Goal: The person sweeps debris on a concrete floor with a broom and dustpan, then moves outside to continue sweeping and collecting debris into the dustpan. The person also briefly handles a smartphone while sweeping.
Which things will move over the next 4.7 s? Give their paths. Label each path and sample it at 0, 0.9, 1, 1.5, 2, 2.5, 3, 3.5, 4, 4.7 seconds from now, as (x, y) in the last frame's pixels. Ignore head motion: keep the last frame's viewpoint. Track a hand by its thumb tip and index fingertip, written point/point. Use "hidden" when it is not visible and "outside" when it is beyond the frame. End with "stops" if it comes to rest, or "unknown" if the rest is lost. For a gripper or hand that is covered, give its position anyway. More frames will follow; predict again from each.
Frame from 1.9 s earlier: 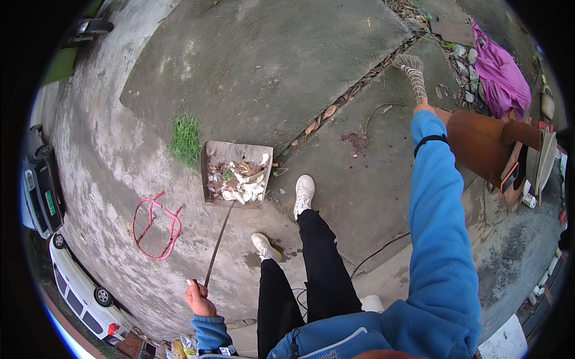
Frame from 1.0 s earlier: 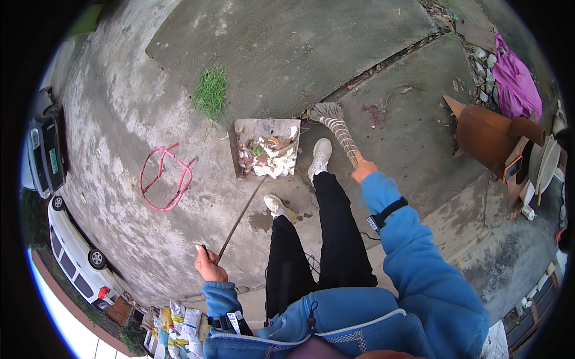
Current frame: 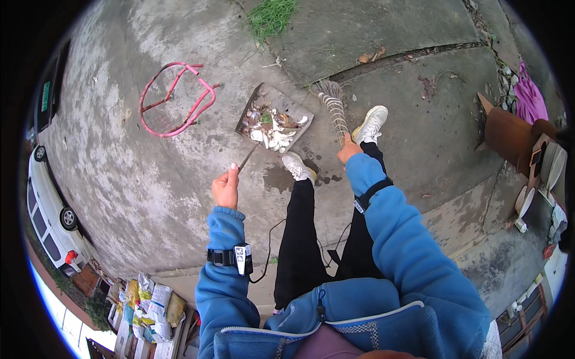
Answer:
straw hand broom: (336, 109) (350, 116) (357, 107) (314, 131) (306, 132) (318, 139) (293, 142) (272, 137) (270, 148) (342, 95)
long-handled metal dustpan: (274, 119) (266, 119) (264, 120) (257, 120) (253, 124) (246, 128) (239, 131) (232, 134) (234, 131) (214, 104)
left hand: (233, 165)/(235, 185) (229, 158)/(229, 179) (228, 158)/(227, 179) (224, 157)/(221, 176) (220, 156)/(216, 175) (214, 166)/(211, 185) (206, 174)/(207, 191) (205, 178)/(207, 194) (207, 176)/(209, 193) (169, 176)/(179, 197)
right hand: (345, 152)/(351, 131) (367, 162)/(373, 141) (370, 156)/(377, 136) (328, 177)/(337, 153) (296, 176)/(313, 161) (315, 182)/(326, 164) (303, 185)/(312, 164) (294, 186)/(301, 163) (289, 189)/(294, 171) (343, 149)/(355, 133)

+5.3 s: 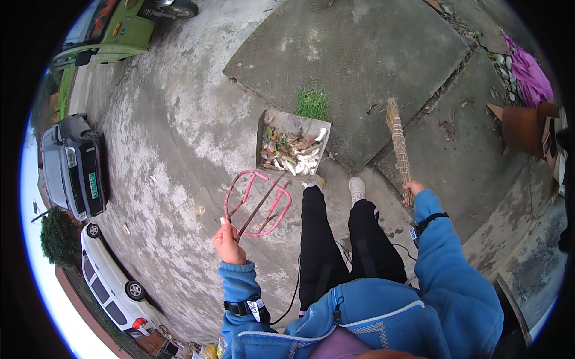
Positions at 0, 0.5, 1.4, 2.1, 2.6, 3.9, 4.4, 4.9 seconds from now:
straw hand broom: (398, 144) (374, 117) (336, 138) (313, 157) (249, 102) (309, 168) (306, 200) (267, 151)
long-handled metal dustpan: (292, 144) (263, 73) (245, 68) (245, 65) (253, 72) (247, 77) (215, 113) (227, 133)
clump of green grass: (312, 103) (312, 103) (312, 103) (278, 96) (271, 89) (265, 80) (223, 108) (238, 131)
left hand: (221, 219)/(232, 237) (183, 108)/(182, 127) (206, 62)/(194, 74) (207, 57)/(194, 65) (206, 53)/(193, 61) (169, 74)/(160, 87) (147, 114)/(142, 128) (177, 126)/(171, 137)
right hand: (405, 184)/(404, 183) (362, 151)/(374, 149) (305, 164)/(319, 165) (276, 175)/(296, 179) (229, 148)/(245, 138) (276, 178)/(293, 185) (276, 220)/(293, 220) (244, 178)/(260, 174)

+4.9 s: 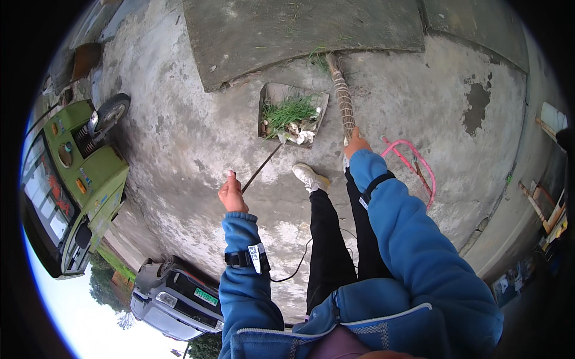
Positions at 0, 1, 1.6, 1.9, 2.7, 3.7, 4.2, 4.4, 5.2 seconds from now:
straw hand broom: (343, 97) (356, 94) (320, 95) (299, 134) (282, 120) (264, 131) (304, 183) (310, 179) (460, 206)
long-handled metal dustpan: (292, 115) (270, 127) (262, 139) (258, 146) (245, 160) (241, 171) (240, 186) (234, 194) (252, 166)
clump of green grass: (289, 112) (270, 123) (262, 136) (256, 141) (245, 153) (243, 162) (245, 171) (240, 174) (246, 131)
left hand: (227, 171)/(235, 190) (234, 172)/(241, 191) (231, 186)/(242, 202) (229, 188)/(239, 204) (227, 205)/(239, 218) (228, 211)/(240, 222) (230, 207)/(246, 215) (217, 214)/(235, 219) (150, 182)/(169, 201)
right hand: (350, 145)/(359, 125) (367, 144)/(375, 125) (342, 136)/(343, 117) (345, 161)/(337, 145) (327, 143)/(316, 127) (300, 150)/(292, 136) (356, 217)/(345, 197) (362, 227)/(357, 203) (436, 237)/(436, 235)

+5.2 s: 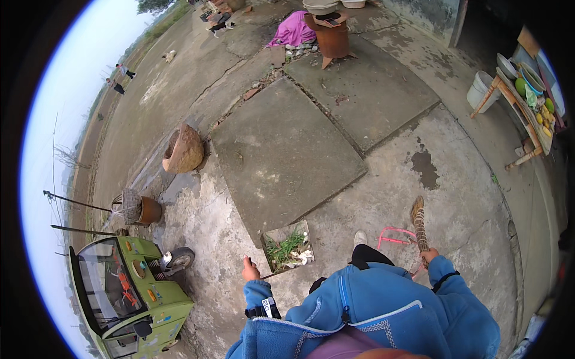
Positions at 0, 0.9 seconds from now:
straw hand broom: (420, 226) (443, 180)
long-handled metal dustpan: (288, 247) (339, 124)
clump of green grass: (285, 247) (337, 121)
left hand: (244, 256)/(252, 267) (301, 114)/(302, 126)
right hand: (421, 254)/(422, 254) (444, 201)/(443, 208)

